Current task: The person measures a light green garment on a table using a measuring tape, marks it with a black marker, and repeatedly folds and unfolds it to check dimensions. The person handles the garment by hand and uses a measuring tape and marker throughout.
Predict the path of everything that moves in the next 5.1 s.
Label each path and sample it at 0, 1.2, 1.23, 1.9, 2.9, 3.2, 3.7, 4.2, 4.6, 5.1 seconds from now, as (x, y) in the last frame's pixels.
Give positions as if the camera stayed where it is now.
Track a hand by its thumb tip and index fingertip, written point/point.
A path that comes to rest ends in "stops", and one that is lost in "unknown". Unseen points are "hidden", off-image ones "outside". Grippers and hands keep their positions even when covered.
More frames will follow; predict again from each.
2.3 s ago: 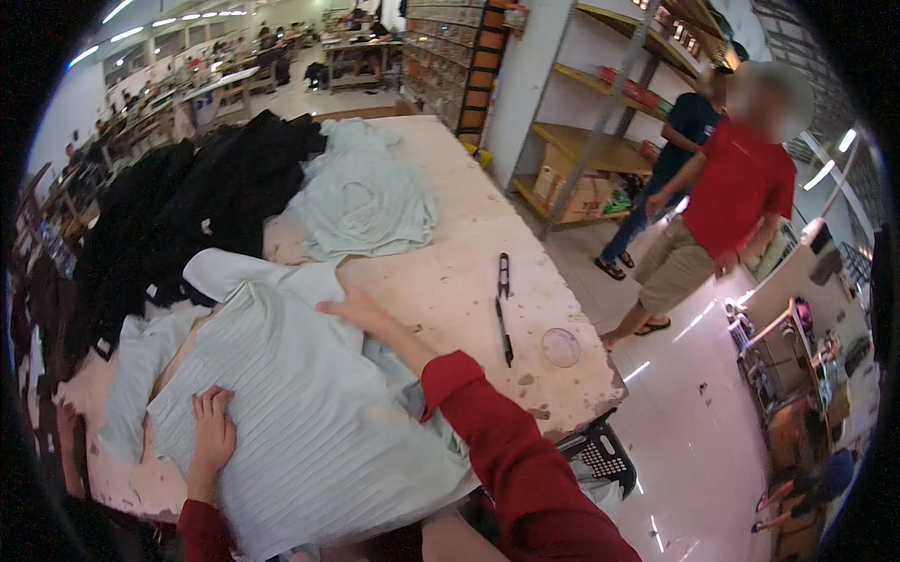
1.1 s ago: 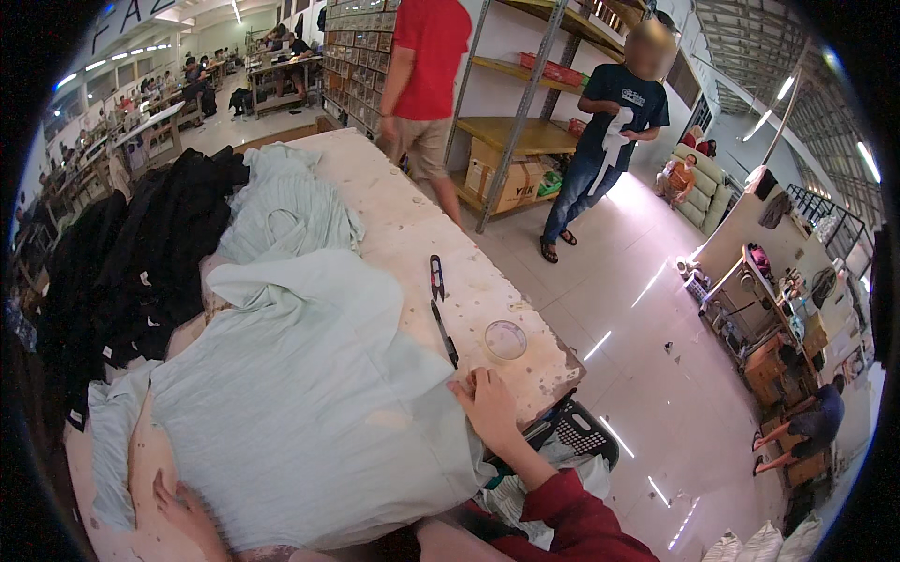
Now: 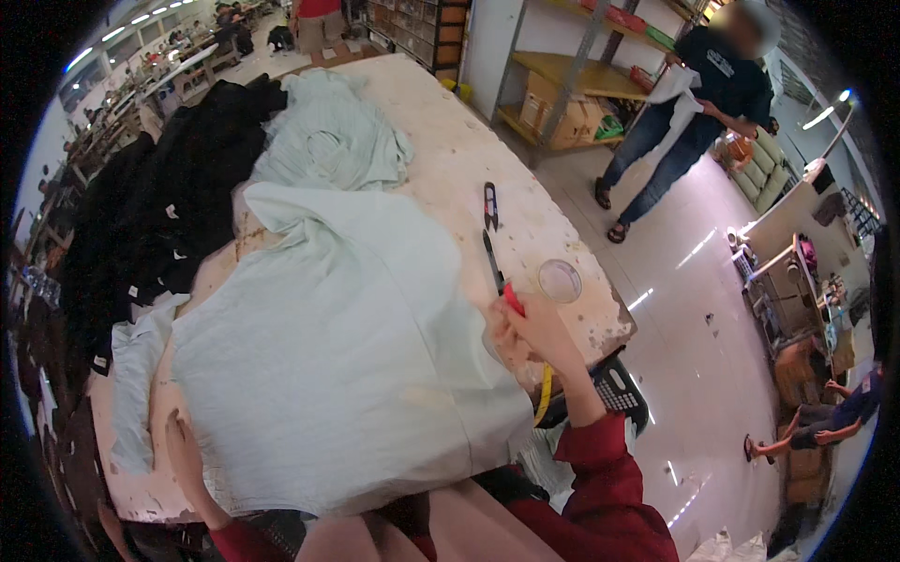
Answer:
light green pleated garment: (345, 358) (341, 343) (342, 343) (335, 344) (344, 341) (351, 342) stops
multicolored measuring tape: (544, 386) (522, 328) (522, 330) (526, 331) (539, 403) (533, 368) (546, 392) (557, 349) (544, 391) (520, 308)
left hand: (184, 418)/(177, 410) (192, 366)/(172, 354) (196, 366)/(176, 355) (196, 386)/(191, 381) (199, 409)/(199, 412) stops
right hand: (493, 318)/(492, 318) (457, 251)/(459, 258) (458, 255)/(461, 264) (466, 236)/(474, 236) (501, 343)/(517, 352) (510, 380)/(538, 378) (526, 399)/(547, 399) (541, 355)/(546, 375) (498, 324)/(509, 333) (497, 309)/(513, 315)

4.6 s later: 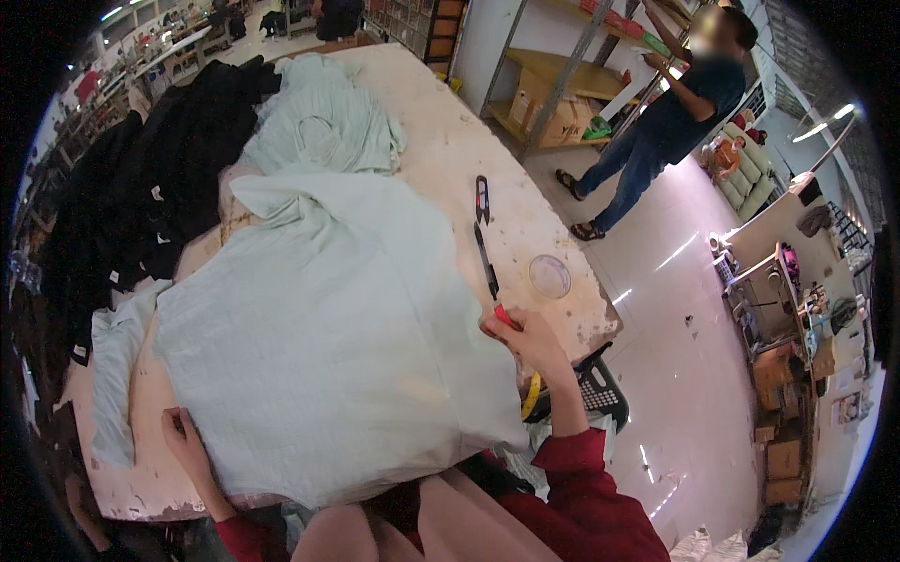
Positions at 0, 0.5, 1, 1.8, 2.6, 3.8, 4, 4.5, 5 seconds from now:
multicolored measuring tape: (532, 391) (507, 307) (507, 316) hidden (618, 356) (200, 450) (196, 451) (194, 445) (341, 395)
left hand: (180, 411)/(182, 417) (185, 409)/(185, 413) (183, 441)/(185, 445) (197, 453)/(180, 443) (197, 455)/(183, 443) (192, 460)/(190, 449) (190, 454)/(189, 446) (184, 449)/(182, 443) (184, 451)/(178, 444)
right hand: (486, 324)/(496, 332) (485, 308)/(499, 314) (488, 325)/(505, 327) (505, 321)/(512, 319) (641, 261)/(634, 248) (197, 450)/(208, 453) (196, 449)/(207, 452) (197, 449)/(203, 446) (469, 344)/(464, 342)

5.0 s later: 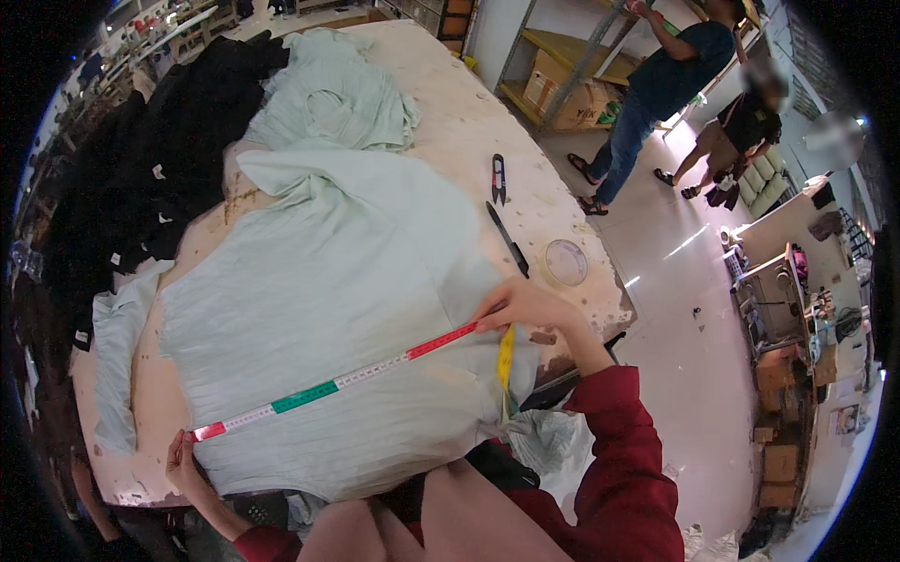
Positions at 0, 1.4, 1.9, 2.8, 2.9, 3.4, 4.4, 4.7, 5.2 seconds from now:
light green pleated garment: (335, 330) (319, 336) (317, 337) (333, 328) (335, 326) (337, 338) (319, 339) (324, 314) (314, 310)
multicolored measuring tape: (345, 379) (332, 383) (316, 383) (356, 392) (356, 391) (353, 389) (327, 496) stops
black marker pen: (508, 239) (508, 239) (508, 239) (508, 239) (508, 239) (508, 239) (508, 239) (502, 208) (518, 207)
left hand: (185, 436)/(179, 430) (172, 431)/(168, 424) (176, 421)/(172, 418) (162, 430)/(158, 426) (163, 430)/(158, 425) (161, 428)/(157, 424) (295, 431)/(281, 398) (328, 334)/(315, 291) (294, 302)/(291, 262)
right hand: (478, 329)/(474, 326) (522, 324)/(516, 316) (533, 319)/(528, 315) (525, 337)/(523, 332) (526, 338)/(522, 332) (527, 339)/(527, 334) (405, 255)/(404, 250) (513, 206)/(517, 203) (534, 199)/(548, 182)

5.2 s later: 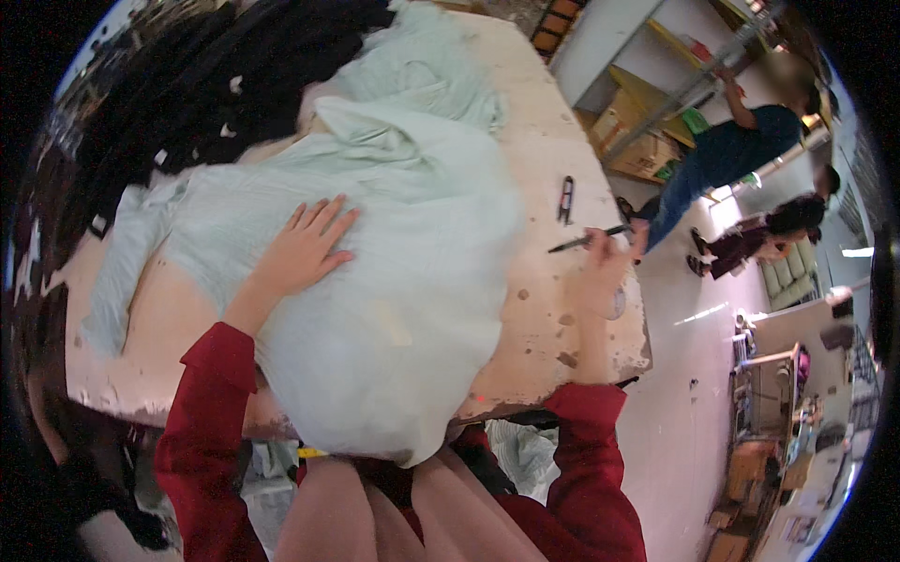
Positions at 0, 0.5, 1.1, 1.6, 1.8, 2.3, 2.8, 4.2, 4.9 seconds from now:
light green pleated garment: (366, 267) (336, 279) (335, 279) (335, 284) stops
black marker pen: (591, 237) (459, 224) (423, 302) (412, 322) (412, 320) (411, 318) (414, 316) (408, 305) (408, 300)
left hand: (345, 253)/(357, 213) (422, 382)/(416, 326) (382, 409)/(388, 368) (378, 407)/(386, 378) unknown
right hand: (605, 234)/(621, 223) (498, 201)/(460, 199) (361, 336)/(378, 332) (368, 351)/(392, 346) (368, 351)/(392, 346) (368, 347)/(393, 344) (369, 340)/(393, 338) (366, 330)/(392, 332) (369, 325)/(391, 326)

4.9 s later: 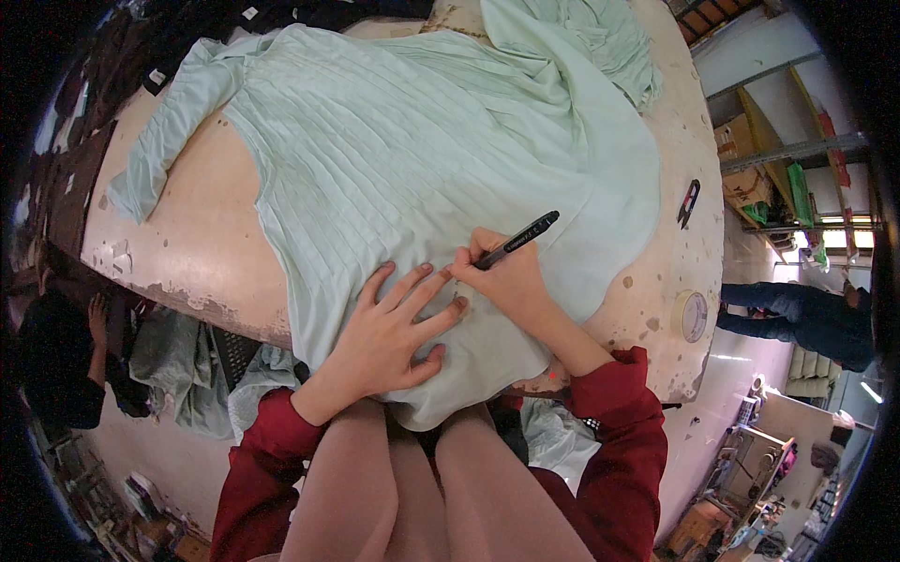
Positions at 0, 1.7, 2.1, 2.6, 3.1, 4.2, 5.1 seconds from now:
black marker pen: (515, 242) (519, 242) (524, 236) (541, 232) (517, 263) (521, 258) (523, 255)
right hand: (456, 254)/(480, 263) (462, 246)/(485, 255) (467, 239)/(491, 255) (471, 248)/(492, 265) (457, 276)/(480, 282) (462, 268)/(484, 275) (465, 260)/(488, 269)

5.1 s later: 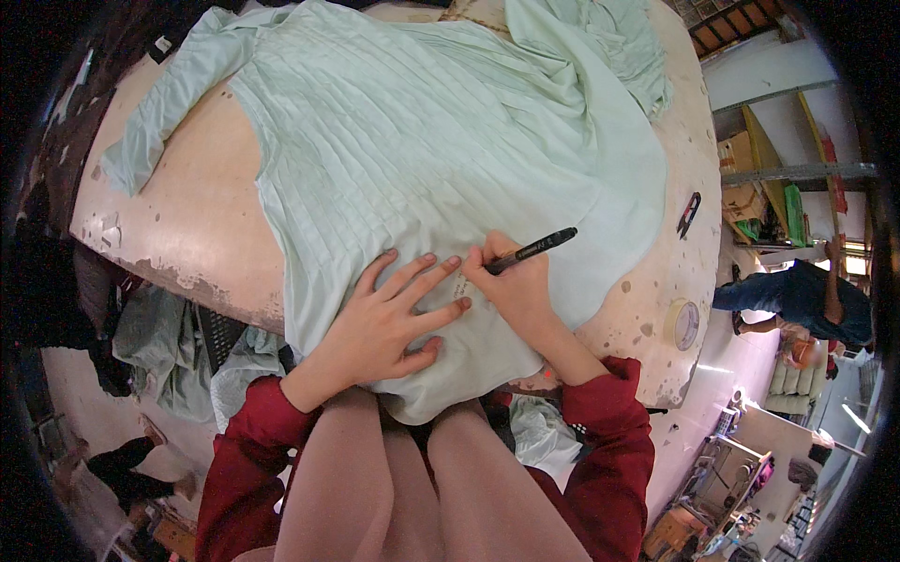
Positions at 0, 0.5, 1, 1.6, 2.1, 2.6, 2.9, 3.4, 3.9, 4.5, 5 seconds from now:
light green pleated garment: (441, 186) (443, 186) (453, 183) (451, 161) (462, 171) (463, 177) (461, 235) (400, 192) (553, 56) (519, 95) (528, 88)
black marker pen: (529, 251) (586, 245) (705, 322) (713, 342) (681, 247) (686, 279) stops
right hand: (467, 253)/(490, 263) (523, 222)/(530, 221) (692, 321)/(677, 321) (739, 352)/(700, 344) (657, 261)/(657, 253) (615, 350)/(626, 326) (722, 417)/(719, 393) (529, 110)/(513, 69) (766, 104)/(775, 94) (374, 309)/(349, 275) (387, 280)/(381, 252)

